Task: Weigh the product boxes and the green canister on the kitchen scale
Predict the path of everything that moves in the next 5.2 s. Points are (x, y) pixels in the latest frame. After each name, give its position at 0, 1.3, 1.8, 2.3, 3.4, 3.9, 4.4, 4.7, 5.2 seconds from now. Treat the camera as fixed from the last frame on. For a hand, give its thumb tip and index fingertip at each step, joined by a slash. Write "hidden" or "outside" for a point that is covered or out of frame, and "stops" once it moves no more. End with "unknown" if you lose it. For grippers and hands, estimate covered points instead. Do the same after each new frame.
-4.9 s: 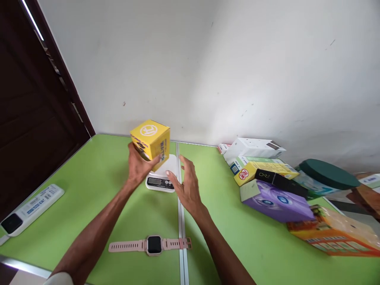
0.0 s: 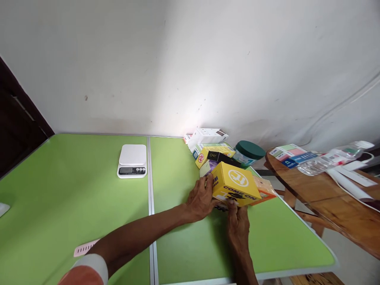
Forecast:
small orange box: (264, 190) (264, 188) (267, 208) (220, 233) (134, 146) stops
left hand: (222, 204)/(213, 174) (224, 198)/(216, 169) (213, 201)/(208, 172) (208, 256)/(203, 198) (133, 153)/(128, 140) unknown
right hand: (231, 199)/(229, 194) (256, 195)/(273, 184) (265, 219)/(278, 215) (212, 233)/(221, 214) (134, 150)/(141, 138) unknown

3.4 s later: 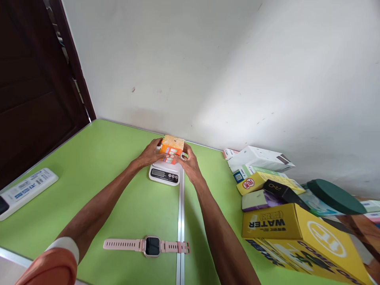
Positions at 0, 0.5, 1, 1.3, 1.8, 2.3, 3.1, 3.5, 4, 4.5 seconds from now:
yellow carton box: (300, 241) (300, 241) (300, 241) (300, 241) (300, 241) (300, 241) (300, 241) (300, 241) (293, 237) (290, 241)
small orange box: (172, 149) (170, 150) (170, 150) (170, 150) (170, 149) (160, 141) (133, 124) (137, 124) stops

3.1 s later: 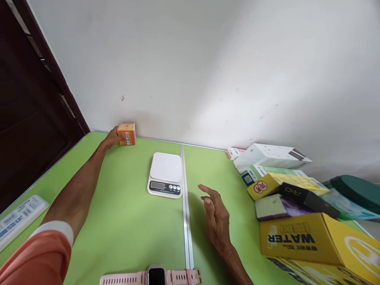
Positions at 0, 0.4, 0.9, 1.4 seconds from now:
yellow carton box: (318, 249) (318, 249) (325, 254) (320, 256)
left hand: (129, 140)/(124, 129) (147, 138)/(135, 122) outside/(303, 219) outside/(307, 226)
right hand: (206, 198)/(199, 187) (214, 221)/(206, 210) outside outside/(308, 266)

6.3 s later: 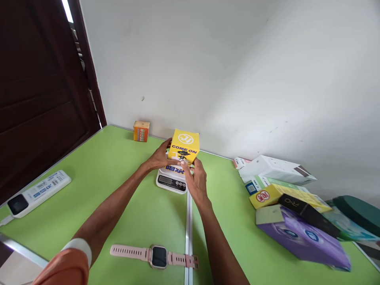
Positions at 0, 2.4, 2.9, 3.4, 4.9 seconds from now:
yellow carton box: (183, 150) (148, 129) stops
slim black and white box: (308, 215) (308, 215) (308, 215) (313, 213) (181, 165)
right hand: (183, 161)/(185, 156) (204, 167)/(200, 164) unknown

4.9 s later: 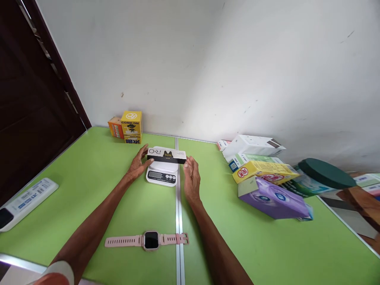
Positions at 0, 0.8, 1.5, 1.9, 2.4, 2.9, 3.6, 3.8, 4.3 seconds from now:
slim black and white box: (167, 155) (167, 156) (167, 156) (167, 156) (169, 154) (124, 147) (119, 143) stops
left hand: (153, 158)/(148, 145) (140, 151)/(143, 149) (146, 154)/(144, 149) (157, 159)/(149, 143) (160, 158)/(163, 151) (116, 152)/(118, 144) (115, 142)/(115, 136) (153, 143)/(152, 136) (258, 205)/(244, 174)
right hand: (186, 164)/(187, 156) (190, 164)/(186, 160) (189, 165)/(181, 162) (190, 164)/(182, 162) (190, 164)/(181, 164) (190, 164)/(181, 165) (190, 164)/(181, 166) (205, 180)/(199, 174) unknown

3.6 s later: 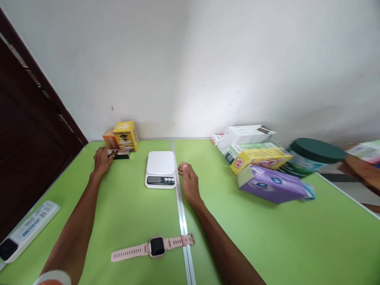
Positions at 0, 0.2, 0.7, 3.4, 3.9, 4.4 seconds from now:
purple box: (273, 184) (273, 184) (272, 183) (164, 157) stops
left hand: (112, 154)/(112, 149) (148, 150)/(146, 143) (259, 195)/(240, 165) unknown
right hand: (185, 165)/(179, 167) (201, 178)/(196, 173) unknown

